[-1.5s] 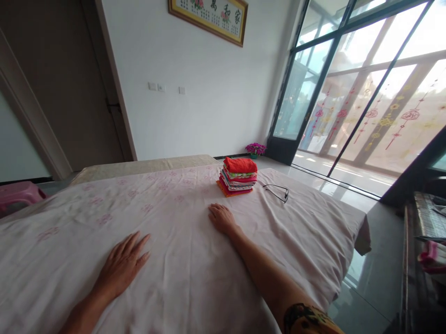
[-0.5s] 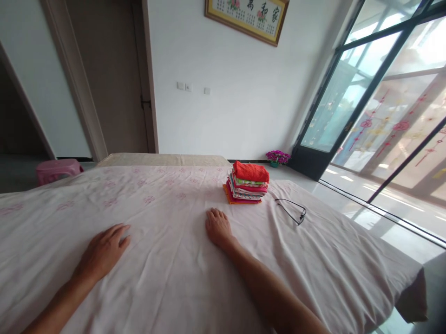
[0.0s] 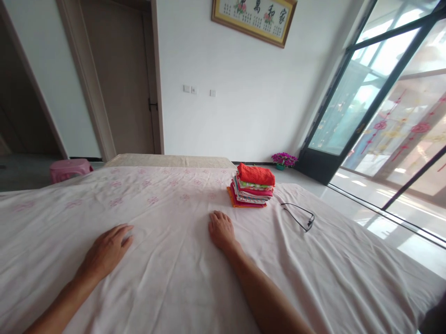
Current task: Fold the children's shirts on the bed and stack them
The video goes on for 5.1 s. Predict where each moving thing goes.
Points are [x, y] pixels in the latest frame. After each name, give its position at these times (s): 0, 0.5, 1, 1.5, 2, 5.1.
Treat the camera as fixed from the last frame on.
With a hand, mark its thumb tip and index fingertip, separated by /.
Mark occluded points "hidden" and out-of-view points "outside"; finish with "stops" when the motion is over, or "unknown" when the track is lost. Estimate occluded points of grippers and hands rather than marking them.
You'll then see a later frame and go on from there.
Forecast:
red shirt: [256, 174] [256, 174] [256, 174] [256, 172] [178, 215] outside
right hand: [212, 223]/[209, 217] [211, 224]/[209, 217] [212, 225]/[208, 218] [245, 176]/[246, 174] [204, 201]/[201, 198] [250, 192]/[248, 175]

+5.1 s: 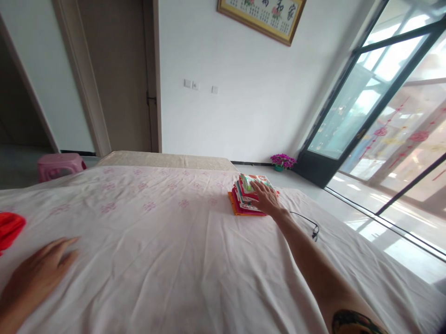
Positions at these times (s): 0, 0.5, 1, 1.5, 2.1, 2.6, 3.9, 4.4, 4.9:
white shirt with orange and green print: [254, 183] [250, 180] [187, 210] [180, 221] [183, 225] [188, 222] [148, 215] [73, 230] outside
white shirt with yellow trim: hidden hidden hidden hidden hidden hidden [199, 226] [199, 226] [184, 238]
magenta dotted shirt: [248, 198] [250, 191] [175, 233] [184, 247] stops
pale pink shirt: hidden hidden [178, 244] [183, 257] [183, 257] [183, 257] [183, 257] [183, 257] hidden
teal and orange striped shirt: hidden hidden [218, 220] [196, 257] stops
right hand: [254, 200]/[252, 182] [256, 191]/[256, 179] [196, 237]/[188, 222] [190, 231]/[186, 227] [201, 211]/[198, 205] [205, 205]/[204, 212] [211, 205]/[212, 205] [189, 235]/[185, 231] [191, 216]/[191, 218]

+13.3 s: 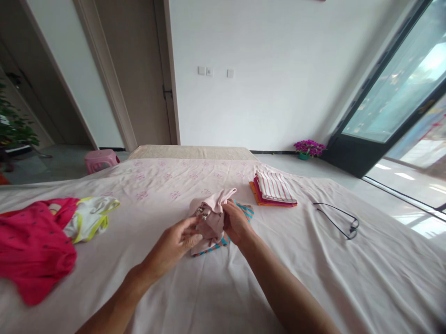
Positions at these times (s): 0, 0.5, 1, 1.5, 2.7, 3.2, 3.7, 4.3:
pale pink shirt: [210, 219] [204, 218] [202, 252] [202, 251] [188, 237] [105, 234] [34, 232] [55, 236]
teal and orange striped shirt: [220, 242] [220, 242] [220, 242] [220, 242] [220, 242] [220, 242] [215, 214] [209, 237]
left hand: [198, 231]/[199, 220] [186, 215]/[188, 210] [184, 219]/[184, 206] [173, 219]/[176, 213] [169, 211]/[169, 213] unknown
right hand: [218, 205]/[218, 204] [211, 211]/[212, 207] [215, 211]/[214, 210] [211, 215]/[208, 200] [211, 219]/[210, 219] [222, 227]/[214, 218] [220, 215]/[219, 217] [209, 212]/[206, 216]

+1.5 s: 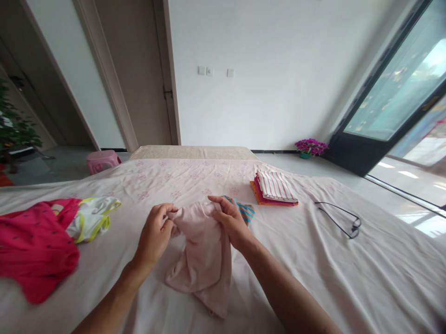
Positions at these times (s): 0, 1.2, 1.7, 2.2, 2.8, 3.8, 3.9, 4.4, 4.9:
pale pink shirt: [202, 250] [188, 237] [106, 234] [36, 232] [56, 236] stops
teal and orange striped shirt: [242, 212] [242, 212] [242, 212] [216, 214] [209, 236] [203, 241] [200, 235] [186, 228] [153, 243]
left hand: [174, 218]/[176, 213] [169, 210]/[170, 213] unknown
right hand: [211, 215]/[209, 200] [211, 219]/[210, 219] [223, 226]/[215, 218] [220, 215]/[220, 217] [209, 211]/[207, 216] [216, 205]/[213, 210] [222, 200]/[219, 204] [204, 219]/[207, 207] [239, 198]/[236, 195]

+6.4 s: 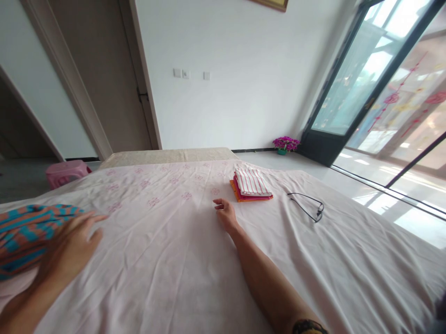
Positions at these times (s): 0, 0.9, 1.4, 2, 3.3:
white shirt with red stripes: [252, 183] [252, 183] [249, 180] [247, 177] [178, 227]
left hand: [99, 230]/[106, 219] [131, 235]/[136, 227] [130, 235]/[135, 227] [128, 235]/[135, 228] [126, 236]/[134, 229]
right hand: [220, 214]/[215, 202] [236, 187]/[239, 182] [247, 178]/[246, 180] [244, 179]/[244, 180] [190, 214]/[190, 217]

